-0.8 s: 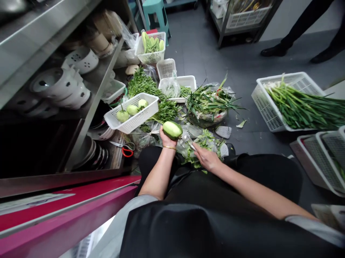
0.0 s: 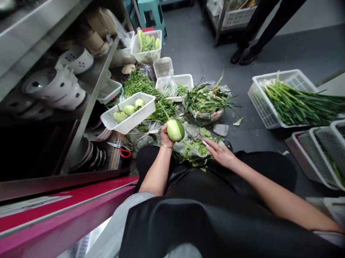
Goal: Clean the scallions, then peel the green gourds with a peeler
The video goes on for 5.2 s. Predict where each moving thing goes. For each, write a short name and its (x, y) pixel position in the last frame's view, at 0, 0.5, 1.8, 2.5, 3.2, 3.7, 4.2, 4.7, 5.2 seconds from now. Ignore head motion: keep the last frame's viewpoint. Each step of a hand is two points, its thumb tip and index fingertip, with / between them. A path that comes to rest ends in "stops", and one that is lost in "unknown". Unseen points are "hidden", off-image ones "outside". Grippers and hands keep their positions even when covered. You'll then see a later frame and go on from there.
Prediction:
green gourd with stem: (175, 130) (174, 129) (175, 129) (177, 128) (170, 126) (181, 133) (182, 130) (181, 130) (179, 128)
metal vegetable peeler: (202, 140) (204, 152) (190, 124) (188, 122) (195, 150) (189, 122) (189, 129) (190, 129) (186, 123)
left hand: (165, 125)/(173, 121) (164, 124)/(170, 121) (168, 123)/(176, 123) (171, 124)/(173, 120) (163, 122)/(168, 120) (177, 127)/(180, 122) (179, 127)/(181, 121) (176, 127)/(179, 120) (172, 124)/(178, 119)
right hand: (206, 149)/(201, 142) (210, 158)/(204, 153) (198, 132)/(192, 123) (195, 134)/(192, 124) (197, 153)/(194, 145) (192, 132)/(191, 122) (199, 146)/(195, 135) (197, 144)/(194, 133) (193, 135)/(189, 126)

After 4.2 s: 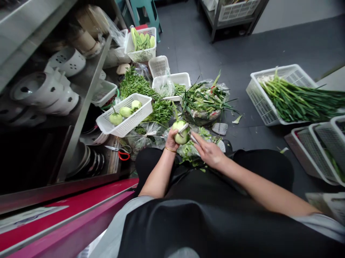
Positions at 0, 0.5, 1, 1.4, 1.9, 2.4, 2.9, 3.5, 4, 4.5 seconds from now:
green gourd with stem: (181, 132) (179, 132) (178, 130) (175, 130) (171, 129) (176, 130) (175, 130) (172, 129) (175, 131) (172, 129)
metal vegetable peeler: (187, 131) (188, 131) (184, 126) (192, 132) (189, 128) (194, 151) (201, 156) (195, 156) (192, 144) (189, 143)
left hand: (177, 130)/(180, 123) (174, 129)/(177, 121) (170, 127)/(176, 120) (167, 124)/(174, 122) (160, 125)/(169, 120) (171, 126)/(172, 121) (169, 126)/(170, 120) (166, 125)/(171, 120) (169, 127)/(170, 120) (163, 123)/(169, 119)
right hand: (198, 149)/(194, 137) (196, 147)/(193, 135) (192, 138)/(187, 128) (200, 141)/(195, 131) (199, 140)/(195, 130) (201, 160)/(197, 150) (207, 160)/(203, 151) (203, 159)/(199, 150) (199, 154)/(195, 144) (196, 152)/(192, 142)

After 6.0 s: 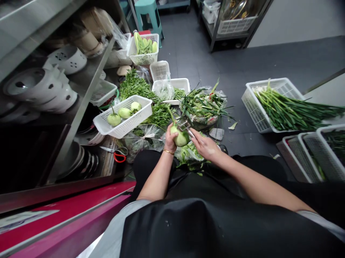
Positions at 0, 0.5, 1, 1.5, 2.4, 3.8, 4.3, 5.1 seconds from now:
green gourd with stem: (180, 135) (181, 136) (184, 137) (193, 144) (179, 133) (177, 132) (178, 132) (180, 134)
metal vegetable peeler: (187, 128) (197, 140) (210, 146) (209, 134) (208, 154) (197, 161) (199, 162) (189, 123)
left hand: (177, 132)/(174, 123) (182, 136)/(177, 125) (185, 139)/(181, 127) (192, 141)/(193, 135) (171, 129)/(175, 127) (172, 129)/(174, 123) (172, 130)/(174, 123) (173, 129)/(178, 124)
right hand: (194, 140)/(191, 130) (205, 149)/(201, 141) (214, 150)/(209, 142) (217, 149)/(212, 139) (212, 161)/(208, 154) (205, 167)/(197, 157) (205, 165)/(198, 155) (196, 133)/(190, 124)

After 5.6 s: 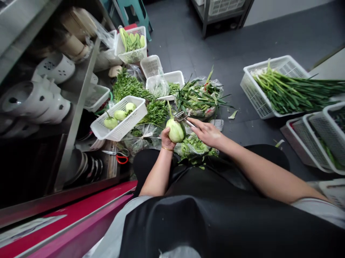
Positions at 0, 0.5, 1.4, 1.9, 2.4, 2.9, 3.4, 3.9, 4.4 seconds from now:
green gourd with stem: (176, 130) (174, 130) (179, 132) (172, 126) (169, 128) (173, 128) (172, 128) (174, 127) (170, 126)
metal vegetable peeler: (183, 118) (187, 125) (195, 124) (182, 127) (184, 124) (187, 120) (189, 127) (184, 124) (190, 136)
left hand: (168, 126)/(175, 120) (163, 125)/(176, 122) (176, 132)/(175, 120) (166, 125)/(171, 120) (162, 125)/(167, 120) (167, 127)/(174, 121) (163, 124)/(171, 119) (167, 125)/(171, 119) (163, 124)/(167, 119)
right hand: (193, 129)/(187, 120) (194, 137)/(192, 126) (205, 137)/(198, 126) (195, 145)/(188, 133) unknown

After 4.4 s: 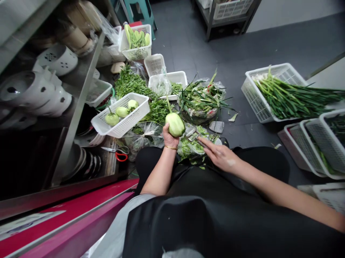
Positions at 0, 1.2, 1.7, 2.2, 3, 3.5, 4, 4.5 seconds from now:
green gourd with stem: (175, 125) (173, 127) (171, 126) (177, 129) (182, 132) (185, 131) (178, 128) (177, 130)
metal vegetable peeler: (195, 136) hidden (193, 146) (192, 138) (194, 122) (194, 123) (190, 121) (196, 129)
left hand: (168, 122)/(172, 118) (169, 121)/(170, 118) (164, 121)/(171, 118) (173, 126)/(175, 119) (176, 130)/(180, 121) (179, 127)/(183, 121) (169, 125)/(175, 118) (170, 124)/(178, 123)

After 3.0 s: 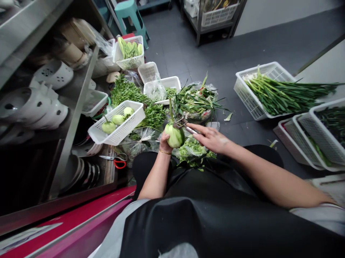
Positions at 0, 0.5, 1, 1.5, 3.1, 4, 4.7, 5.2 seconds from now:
green gourd with stem: (175, 135) (177, 134) (170, 132) (170, 133) (164, 127) (162, 128) (136, 117) hidden
metal vegetable peeler: (184, 125) (184, 126) (180, 124) (187, 131) (190, 143) (184, 135) (202, 136) (202, 130)
left hand: (168, 134)/(172, 125) (171, 131)/(175, 124) (161, 129)/(168, 122) (162, 128)/(171, 126) (155, 127)/(165, 121) (155, 126)/(159, 121) (127, 113)/(131, 113) unknown
right hand: (196, 134)/(187, 124) (196, 138)/(187, 127) (192, 138)/(184, 126) (198, 140)/(190, 130) (196, 153)/(188, 142) (190, 148)/(183, 136) (208, 143)/(201, 137) (209, 136)/(204, 129)

